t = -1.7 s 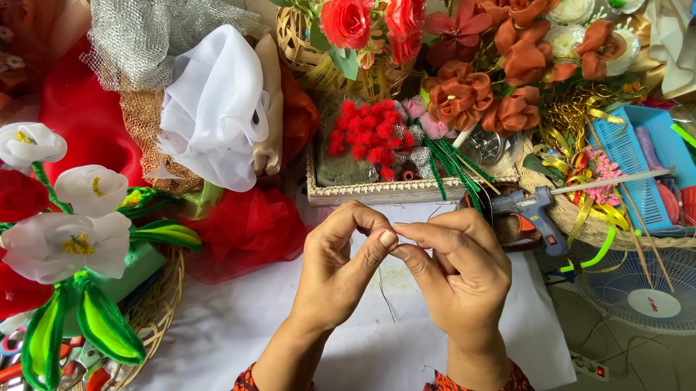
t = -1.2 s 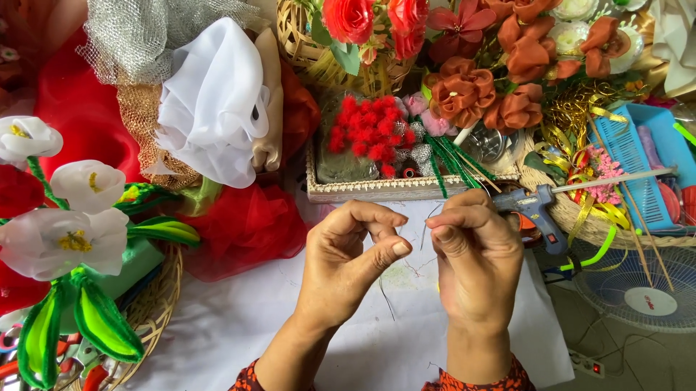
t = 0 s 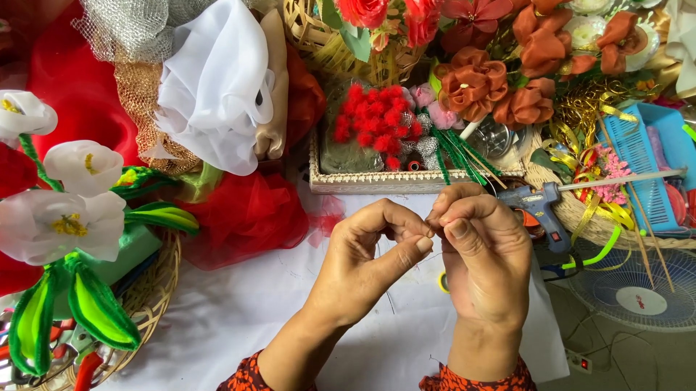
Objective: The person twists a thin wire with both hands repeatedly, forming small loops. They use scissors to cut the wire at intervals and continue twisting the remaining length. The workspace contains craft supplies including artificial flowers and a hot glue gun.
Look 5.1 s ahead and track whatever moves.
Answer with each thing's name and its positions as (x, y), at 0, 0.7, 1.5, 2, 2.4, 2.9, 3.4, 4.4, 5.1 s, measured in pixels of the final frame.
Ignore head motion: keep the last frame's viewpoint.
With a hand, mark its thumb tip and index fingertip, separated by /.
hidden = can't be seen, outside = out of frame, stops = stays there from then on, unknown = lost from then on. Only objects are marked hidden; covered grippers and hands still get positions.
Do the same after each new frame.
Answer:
right hand: (451, 223)/(448, 223) (445, 229)/(441, 231) (443, 228)/(439, 229) (441, 227)/(438, 225) stops

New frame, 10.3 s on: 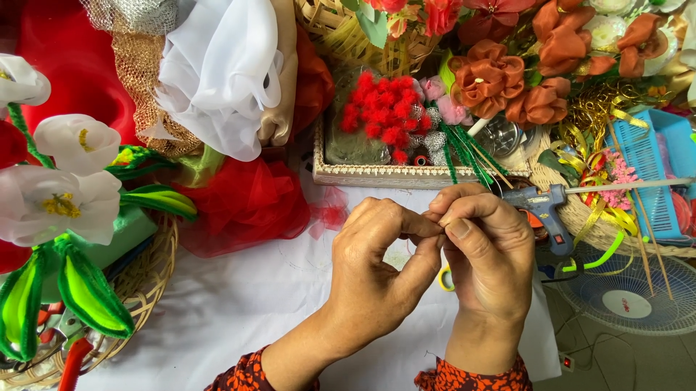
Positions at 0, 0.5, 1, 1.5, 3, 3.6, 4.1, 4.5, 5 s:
thin red thread: (443, 234) (442, 233) (441, 232) (441, 233) (440, 232) (440, 233) (439, 233) (448, 232) (445, 259)
left hand: (430, 234)/(431, 243) (430, 231)/(429, 243) (430, 233)/(431, 241) (428, 234)/(431, 244) (431, 233)/(429, 241) (434, 232)/(431, 242) (436, 232)/(433, 241) (441, 236)/(437, 243) (444, 263)/(443, 247)
right hand: (454, 223)/(450, 222) (452, 224)/(448, 220) (453, 222)/(447, 219) (454, 223)/(448, 220) (452, 222)/(447, 220) (451, 224)/(448, 222) (451, 227)/(447, 220) (461, 221)/(457, 218) (457, 247)/(447, 256)

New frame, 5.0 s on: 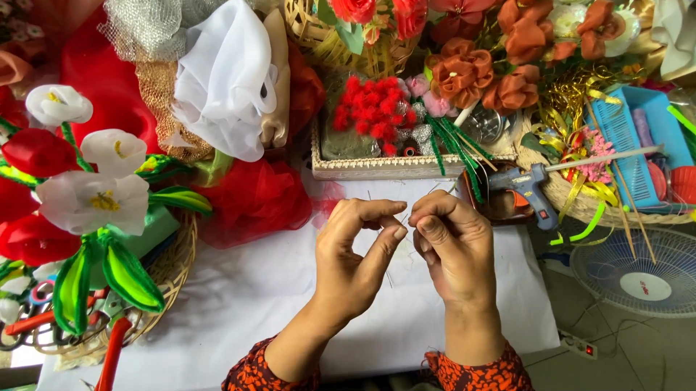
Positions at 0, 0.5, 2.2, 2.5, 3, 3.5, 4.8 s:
thin red thread: (405, 220) (394, 304) hidden (400, 252) (394, 249) (393, 230) (397, 210)
thin metal needle: (407, 220) (395, 303) (379, 262) (378, 251) (390, 251) (381, 228) (410, 206)
left hand: (404, 224)/(402, 210) (393, 308)/(395, 310) (377, 262)/(373, 253) (379, 259)/(379, 243) (390, 252)/(389, 240) (379, 225)/(380, 224) (390, 187)/(388, 182)
right hand: (422, 214)/(416, 224) (396, 297)/(398, 305) unknown

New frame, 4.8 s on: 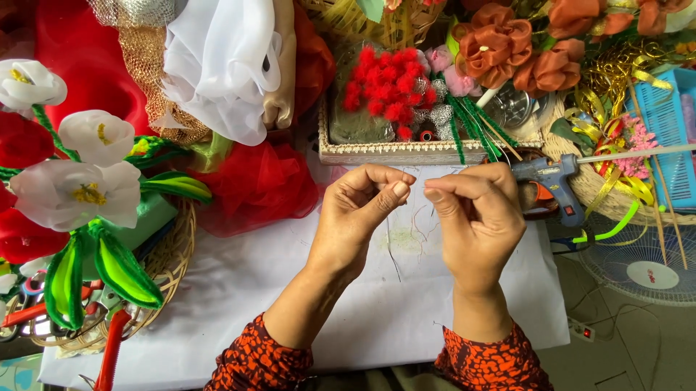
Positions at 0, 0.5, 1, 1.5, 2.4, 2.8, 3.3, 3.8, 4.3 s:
thin red thread: (416, 212) (418, 196) (423, 181) (423, 183) (424, 186) (429, 186) stops
thin metal needle: (432, 209) (427, 198) (424, 178) (423, 180) hidden hidden hidden hidden hidden
left hand: (410, 186)/(407, 178) (427, 185)/(418, 175) (432, 187)/(422, 179) (434, 191)/(421, 180) (435, 193)/(426, 188) (433, 191)/(430, 189) (432, 191)/(428, 192) (435, 193)/(426, 190) (442, 198)/(429, 188)
right hand: (429, 179)/(432, 180) (441, 162)/(434, 170) (435, 169)/(428, 178) (432, 169)/(426, 181) (435, 174)/(432, 185) (443, 173)/(438, 185) stops

